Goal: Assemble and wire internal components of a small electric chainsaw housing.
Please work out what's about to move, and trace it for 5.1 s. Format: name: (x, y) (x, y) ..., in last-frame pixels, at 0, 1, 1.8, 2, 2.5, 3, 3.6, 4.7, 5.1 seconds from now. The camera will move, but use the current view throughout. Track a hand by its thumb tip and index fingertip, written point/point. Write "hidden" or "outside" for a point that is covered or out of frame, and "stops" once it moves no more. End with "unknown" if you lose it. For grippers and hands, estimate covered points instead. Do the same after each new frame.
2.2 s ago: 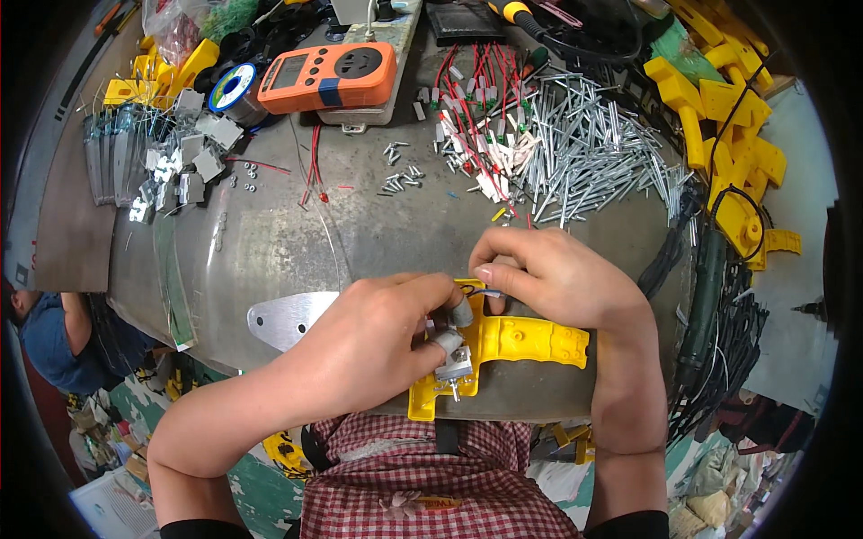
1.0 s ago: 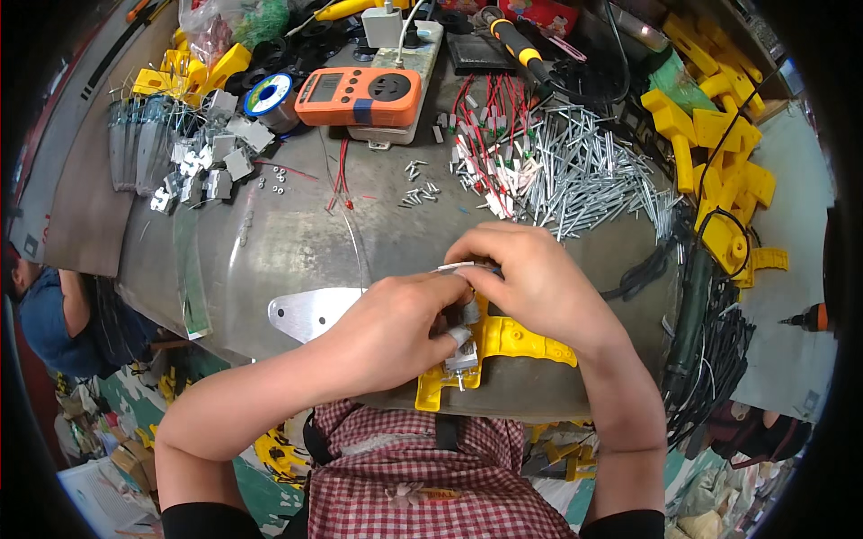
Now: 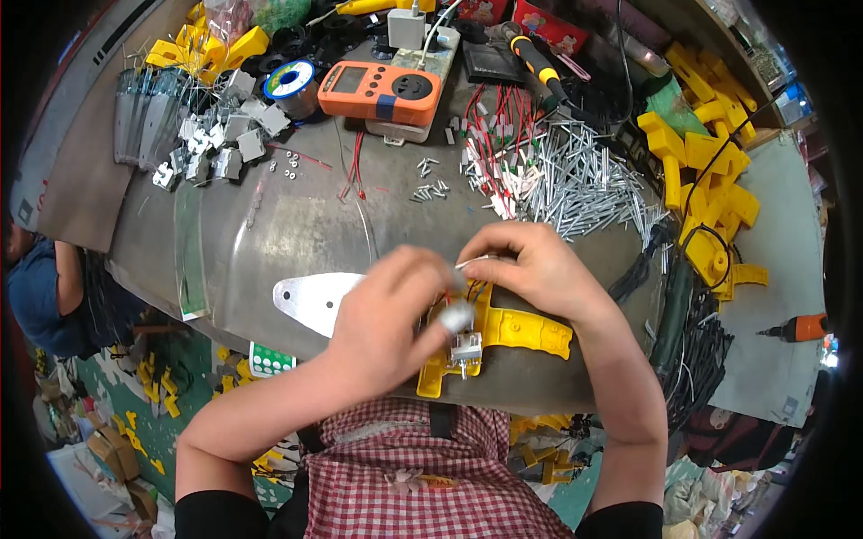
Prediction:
yellow housing half with metal blade plate: (458, 334) (451, 329) (459, 322) (460, 319) (460, 313) (465, 314) (464, 316) (451, 326) (454, 328)
gray metal switch block with wires: (467, 348) (467, 348) (460, 346) (456, 349) (449, 349) (451, 348) (449, 349) (445, 373) (481, 361)
left hand: (455, 316)/(459, 283) (443, 299)/(449, 276) (416, 312)/(447, 306) (411, 318)/(442, 312) (411, 327)/(433, 320) (448, 310)/(455, 295) (445, 330)/(449, 316) (417, 374)/(473, 318) (424, 376)/(468, 319)
right hand: (469, 272)/(469, 265) (481, 282)/(479, 275) (453, 371)/(479, 333) (451, 368)/(476, 335) (445, 370)/(470, 343) (447, 368)/(472, 343) (447, 369)/(470, 345) (462, 398)/(470, 367) (456, 355)/(486, 336)

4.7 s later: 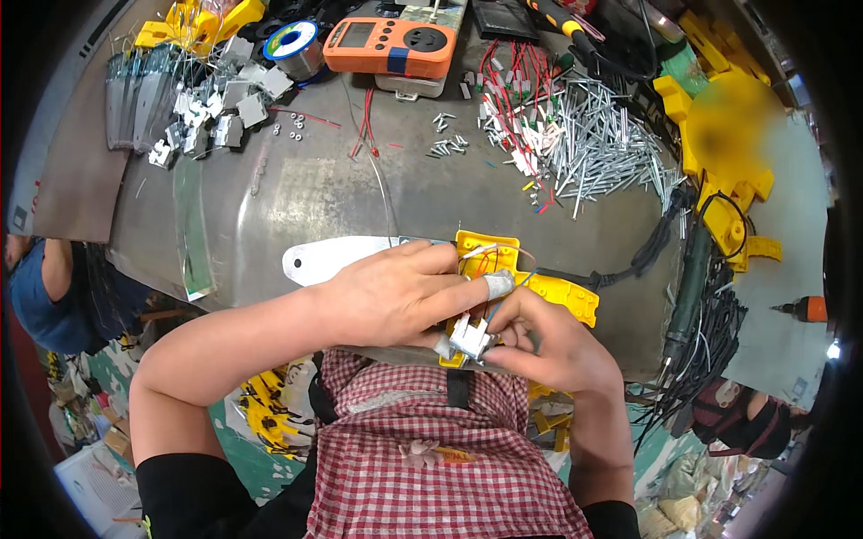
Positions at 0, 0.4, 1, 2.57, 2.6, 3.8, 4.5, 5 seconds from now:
yellow housing half with metal blade plate: (479, 290) (482, 291) (480, 288) (476, 295) (475, 294) (479, 310) (483, 322) (483, 333)
gray metal switch block with wires: (471, 340) (508, 326) (511, 326) (473, 322) (470, 320) (491, 309) (501, 330) (487, 320)
left hand: (442, 341)/(504, 281) (450, 344)/(499, 282) (456, 341)/(501, 277) (431, 332)/(483, 306) (430, 332)/(481, 305) (435, 324)/(487, 240) (429, 348)/(480, 276) (420, 365)/(464, 236)
right hand: (490, 366)/(497, 332) (483, 320)/(515, 300) (482, 329)/(507, 298) (503, 261)/(491, 248) (507, 266)/(494, 255) (492, 330)/(500, 284) (506, 348)/(499, 307) (494, 363)/(489, 320)

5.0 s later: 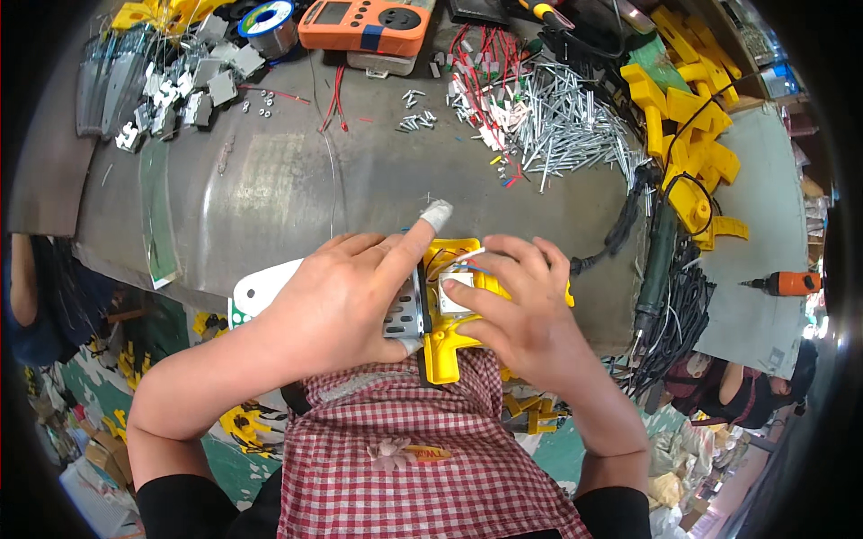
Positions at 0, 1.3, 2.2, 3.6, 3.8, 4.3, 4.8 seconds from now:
yellow housing half with metal blade plate: (453, 305) (451, 307) (453, 281) (454, 266) (453, 267) (453, 266) (456, 281)
dark green electric screwdriver: (658, 263) (715, 249) (683, 246) (625, 363) (626, 363) (625, 359) (683, 290)
left hand: (390, 342)/(431, 206) (439, 330)/(431, 294) (448, 279)/(449, 263) (455, 259)/(457, 255) (458, 260)/(457, 257) (462, 266)/(456, 259) (456, 285)/(450, 265)
right hand: (465, 336)/(459, 291) (728, 239)/(725, 214) (710, 259)/(732, 171) (565, 423)/(721, 310) (571, 421)/(713, 309) (565, 456)/(691, 305) (717, 320)/(746, 207)

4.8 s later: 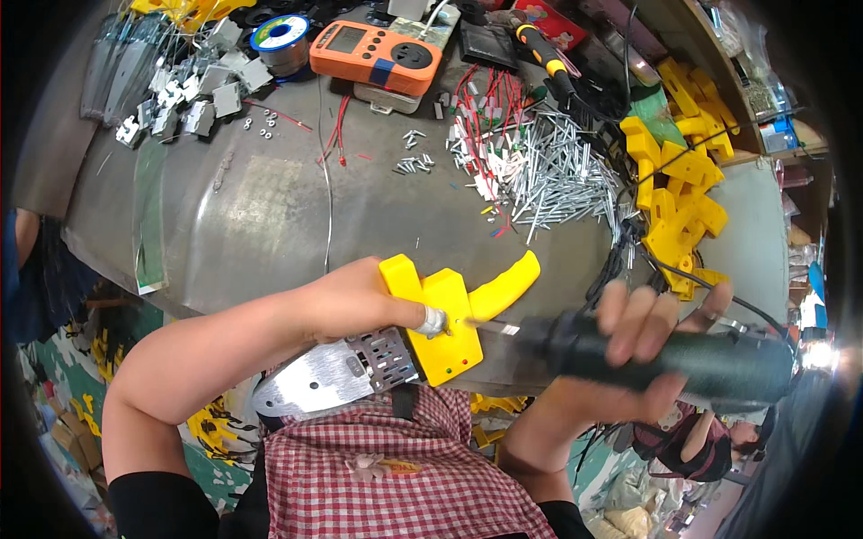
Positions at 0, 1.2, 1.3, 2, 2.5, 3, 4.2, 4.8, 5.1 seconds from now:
yellow housing half with metal blade plate: (438, 323) (437, 318) (436, 318) (438, 318) (439, 317) (449, 318) (436, 313) (423, 305) (420, 308)
dark green electric screwdriver: (654, 356) (656, 296) (664, 337) (650, 370) (596, 433) (650, 306) (660, 327) stops
black power cord: (610, 272) (610, 272) (610, 272) (610, 272) (610, 272) (610, 272) (604, 315) (594, 314) (599, 321)
left hand: (438, 329)/(433, 306) (434, 315)/(428, 301) (435, 312)/(431, 301) (437, 318)/(434, 302) (441, 316)/(434, 305) (439, 341)/(433, 302) (449, 341)/(479, 323) (447, 365)/(484, 338) (443, 364)/(470, 341)
right hand: (681, 388)/(727, 280) (667, 293)/(700, 242) (684, 359)/(720, 268) (646, 414)/(706, 282) (514, 454)/(657, 384) (682, 304)/(676, 266) (541, 350)/(551, 340) (530, 360)/(532, 350) (502, 335)/(497, 317)

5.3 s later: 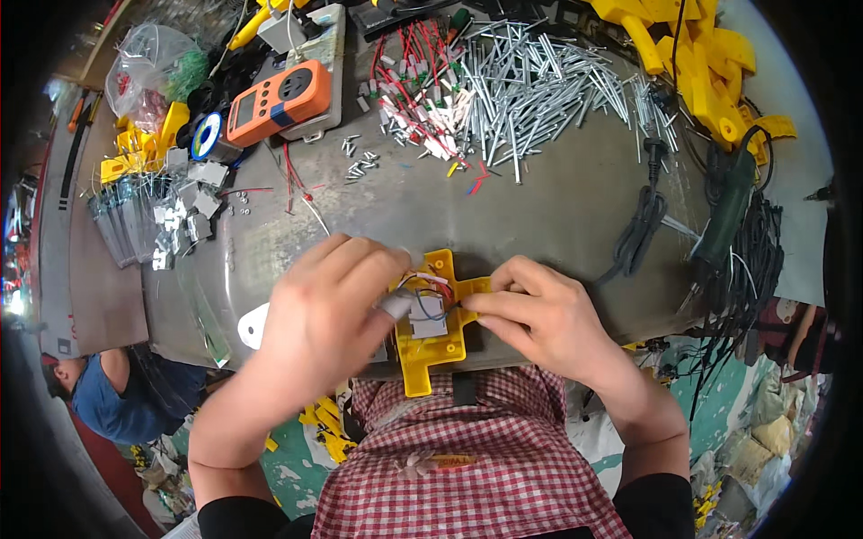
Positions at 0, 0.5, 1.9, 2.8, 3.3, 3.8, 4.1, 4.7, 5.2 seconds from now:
gray metal switch block with wires: (427, 317) hidden (423, 316) (427, 308) (435, 310) (431, 316) (437, 308) (439, 312) (444, 311)
yellow housing cover half: hidden hidden hidden (627, 147) (599, 212) (457, 263) (508, 224) (647, 302) (653, 322)
black power cord: (636, 236) (642, 237) (642, 211) (622, 244) (647, 245) (650, 215) (648, 201) hidden hidden
left hand: (397, 316)/(415, 282) (435, 322)/(456, 294) (468, 369)/(473, 336) (469, 363)/(474, 332) (475, 366)/(478, 337) (478, 366)/(478, 339) (479, 363)/(477, 335) (476, 364)/(477, 331) (479, 367)/(487, 325)
right hand: (493, 318)/(481, 302) (491, 309)/(493, 297) (495, 203)/(461, 185) (637, 166)/(624, 92) (631, 181)/(608, 152) (571, 251)/(565, 209) (564, 248)/(563, 196) (594, 312)/(587, 233) (589, 317)/(588, 257)

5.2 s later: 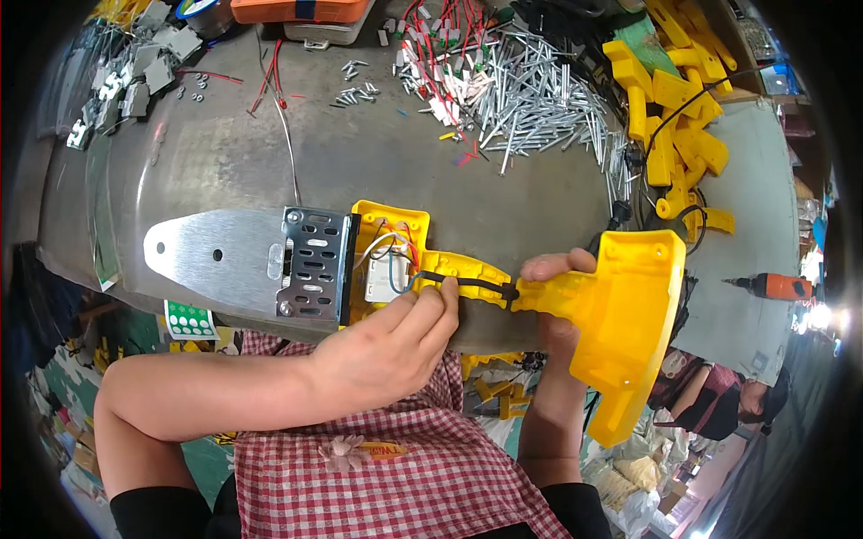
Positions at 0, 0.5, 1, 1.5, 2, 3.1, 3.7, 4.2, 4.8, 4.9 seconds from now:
yellow housing half with metal blade plate: (386, 265) (379, 260) (344, 287) (339, 286) (329, 282) (324, 268) stops
yellow housing cover half: (623, 323) (556, 340) (393, 293) (382, 294) (372, 289) (377, 265) stops
black power cord: hidden (596, 235) (587, 258) stops
left hand: (411, 344)/(429, 301) (408, 344)/(424, 308) (381, 302)/(364, 208) (359, 304)/(365, 212) (348, 287)/(337, 209) (339, 198)/(343, 163) (332, 138)/(346, 114) (326, 236)/(359, 199) (317, 222)/(348, 190) (315, 205)/(343, 180)
right hand: (548, 312)/(553, 260) (496, 329)/(508, 270) (437, 311)/(442, 250) (443, 303)/(439, 255) (438, 278)/(438, 252) (415, 105)/(407, 96) (416, 218)/(410, 201) (396, 319)/(376, 291) (416, 116)/(415, 106) (410, 113)/(402, 102)

